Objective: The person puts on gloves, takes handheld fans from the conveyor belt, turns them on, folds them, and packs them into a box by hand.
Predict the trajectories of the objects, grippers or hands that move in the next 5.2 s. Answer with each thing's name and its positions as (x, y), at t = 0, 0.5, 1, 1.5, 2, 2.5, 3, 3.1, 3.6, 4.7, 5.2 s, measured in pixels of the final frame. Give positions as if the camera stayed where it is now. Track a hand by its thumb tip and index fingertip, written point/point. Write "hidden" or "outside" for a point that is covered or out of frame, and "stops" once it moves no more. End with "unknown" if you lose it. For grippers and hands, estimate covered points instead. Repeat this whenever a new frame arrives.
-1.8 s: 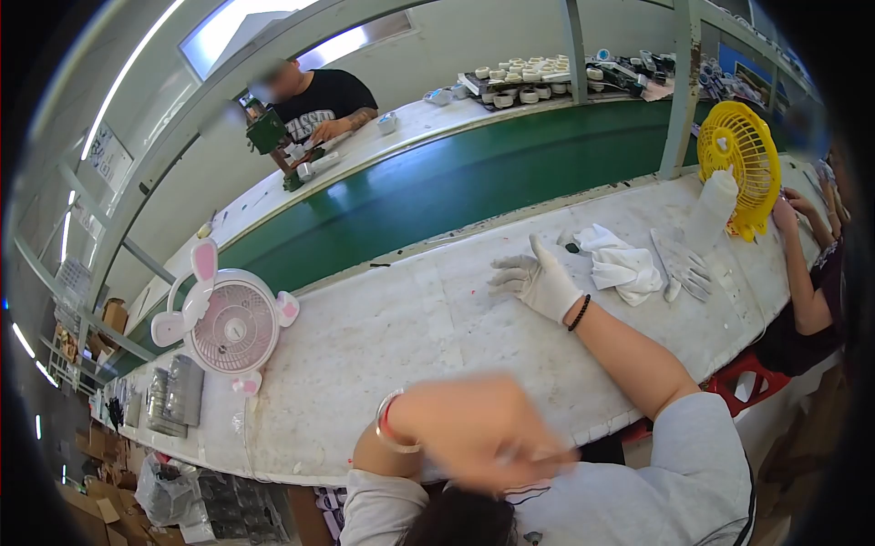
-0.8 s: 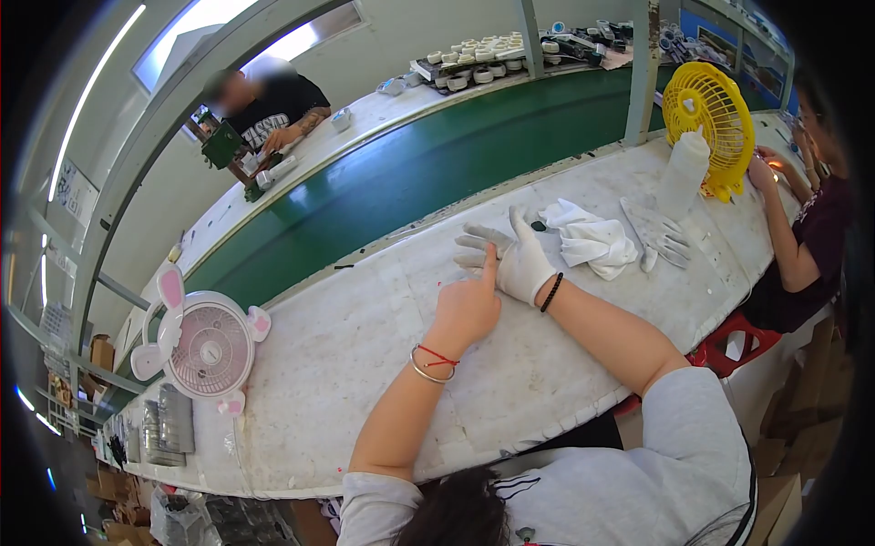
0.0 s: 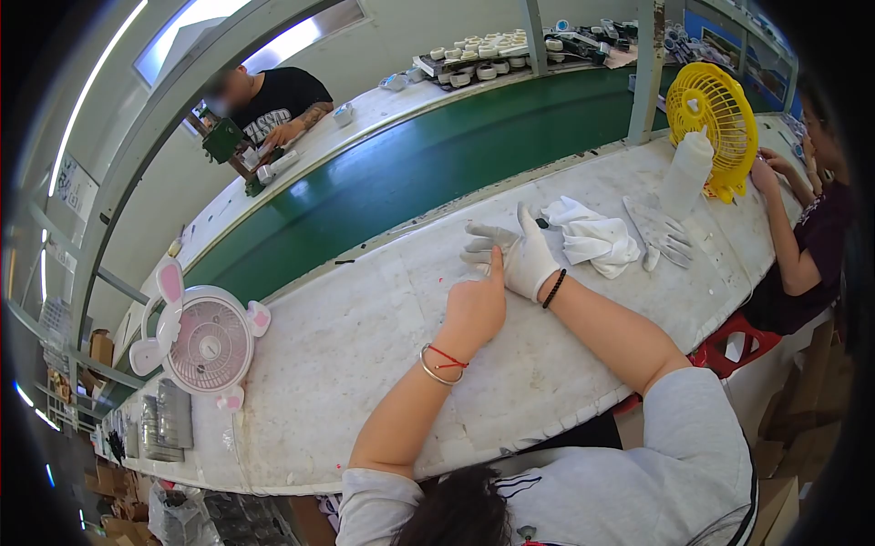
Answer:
left hand: (493, 297)/(491, 249) (496, 299)/(498, 248) (496, 296)/(494, 253) (497, 297)/(496, 260) (494, 296)/(493, 241) (496, 295)/(493, 248) (498, 295)/(497, 268) (496, 294)/(497, 267) (497, 294)/(498, 261) stops
right hand: (524, 202)/(467, 228) (523, 201)/(466, 235) (503, 243)/(487, 242) (502, 228)/(518, 254) (501, 214)/(471, 219) (487, 234)/(467, 225) (500, 256)/(500, 221) (500, 257)/(502, 225) (594, 292)/(585, 259) (717, 294)/(720, 286) (709, 298)/(714, 288)

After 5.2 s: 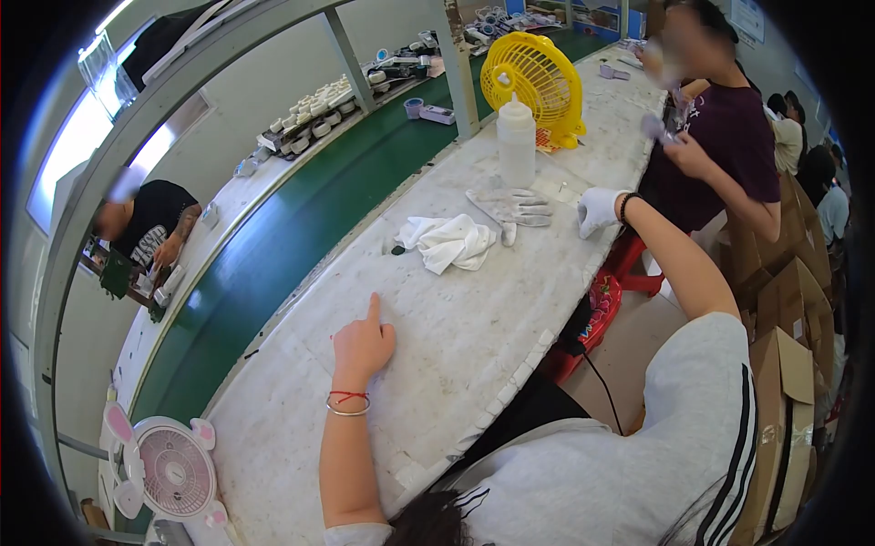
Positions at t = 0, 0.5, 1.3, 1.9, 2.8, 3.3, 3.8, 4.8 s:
right hand: (584, 238)/(586, 227) (582, 220)/(583, 216) (571, 176)/(567, 177) (565, 185)/(560, 179) (569, 181)/(562, 179) (565, 185)/(562, 181) (569, 186)/(563, 183) (573, 182)/(566, 181)

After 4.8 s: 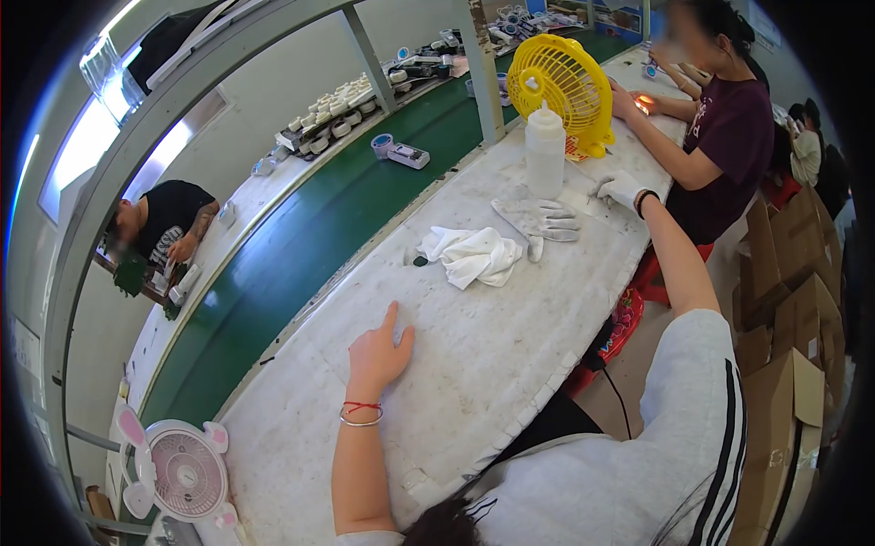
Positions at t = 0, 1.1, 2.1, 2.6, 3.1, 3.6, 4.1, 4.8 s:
lilac handheld fan with blue center: (401, 152) (401, 152) (401, 152) (401, 152) (401, 152) (325, 191) (283, 224) (338, 338)
left hand: (409, 331)/(393, 306) (409, 332)/(393, 305) outside unknown
right hand: (601, 194)/(594, 193) (602, 193)/(593, 195) (603, 244)/(602, 224) unknown

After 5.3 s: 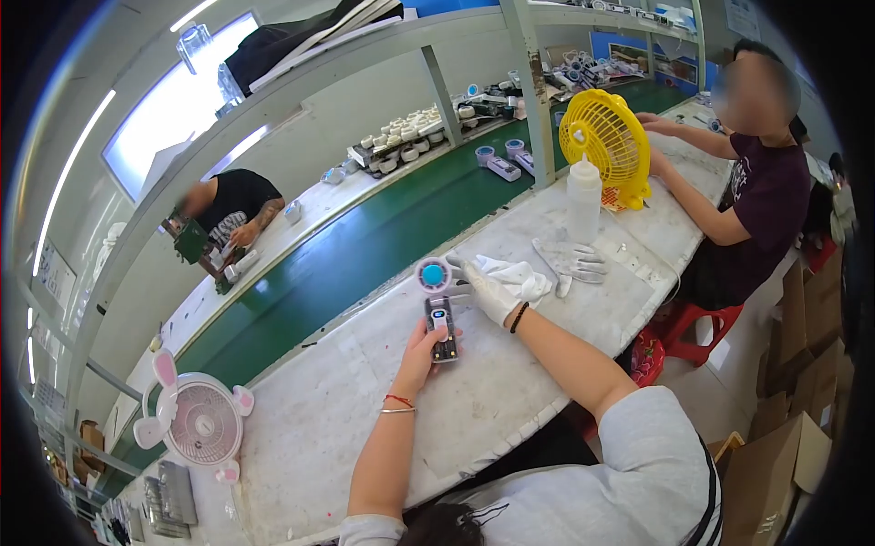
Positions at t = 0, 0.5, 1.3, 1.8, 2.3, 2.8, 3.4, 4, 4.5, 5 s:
lilac handheld fan with blue center: (437, 308) (436, 312) (432, 313) (425, 306) (429, 318) (427, 312) (421, 311) (421, 313) (415, 311) (414, 309)
left hand: (440, 327)/(443, 317) (452, 333)/(454, 322) (461, 336)/(449, 319) (442, 335)/(427, 310) (425, 318)/(448, 323) (409, 315)/(432, 317) (405, 316)/(430, 316) (399, 317)/(409, 318) (441, 316)/(431, 307) (438, 316)/(434, 310)
right hand: (466, 262)/(449, 262) (445, 292)/(449, 258) (459, 273)/(452, 261) (461, 274)/(455, 258) (461, 271)/(454, 264) (469, 261)/(463, 271) (465, 264)/(452, 262) (451, 322)/(446, 270) (440, 330)/(438, 281) (441, 327)/(439, 281)

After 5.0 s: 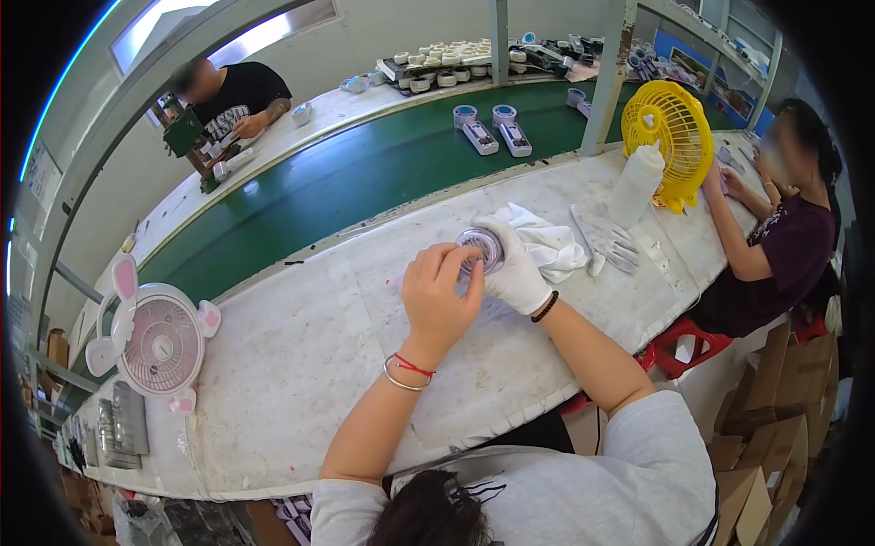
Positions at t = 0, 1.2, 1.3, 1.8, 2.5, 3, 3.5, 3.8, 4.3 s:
left hand: (475, 265)/(474, 257) (468, 265)/(459, 261) (470, 269)/(463, 264) (470, 275)/(461, 271) (468, 265)/(464, 256) (471, 263)/(468, 259) (472, 266)/(466, 262) (472, 269)/(465, 262) (457, 263)/(450, 256)

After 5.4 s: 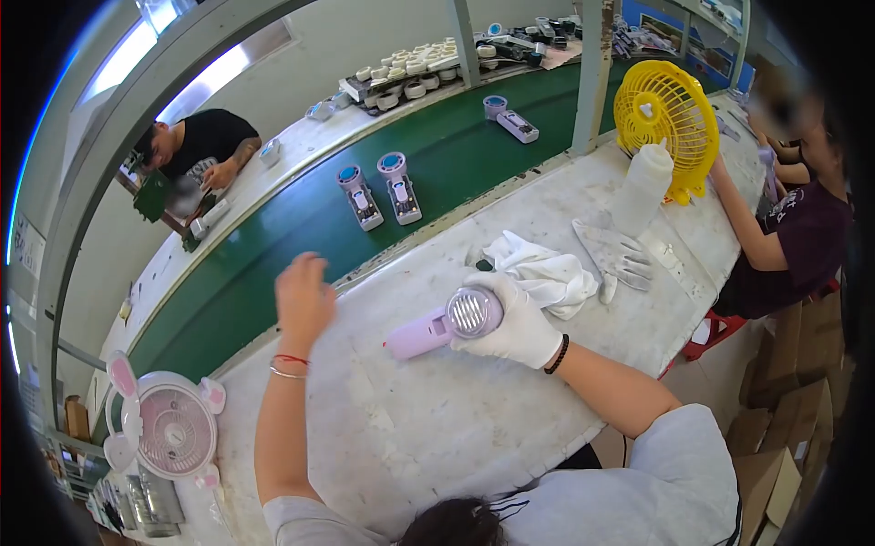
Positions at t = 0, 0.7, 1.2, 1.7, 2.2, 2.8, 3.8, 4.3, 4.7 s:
lilac handheld fan with blue center: (444, 325) (381, 351) (254, 371) (255, 384) stops
lilac handheld fan with blue center: (360, 197) (360, 197) (360, 197) (360, 197) (346, 219) (496, 393) (521, 435) (507, 438) (506, 455)
lilac handheld fan with blue center: (399, 187) (399, 187) (399, 187) (399, 187) (371, 217) (495, 368) (494, 359) stops
left hand: (328, 287)/(324, 270) (369, 369)/(384, 355) (270, 393)/(249, 379) (377, 242)/(341, 230) (363, 245)/(334, 232) (461, 378)/(427, 344) (463, 392)/(457, 364) (462, 395)/(446, 367) (449, 391)/(433, 370)
right hand: (460, 345)/(470, 283) (482, 302)/(469, 297) (473, 342)/(464, 320) (473, 349)/(462, 324) (468, 336)/(462, 312) (479, 298)/(478, 273) (480, 319)/(472, 279) (488, 328)/(473, 279) (489, 342)/(472, 278)

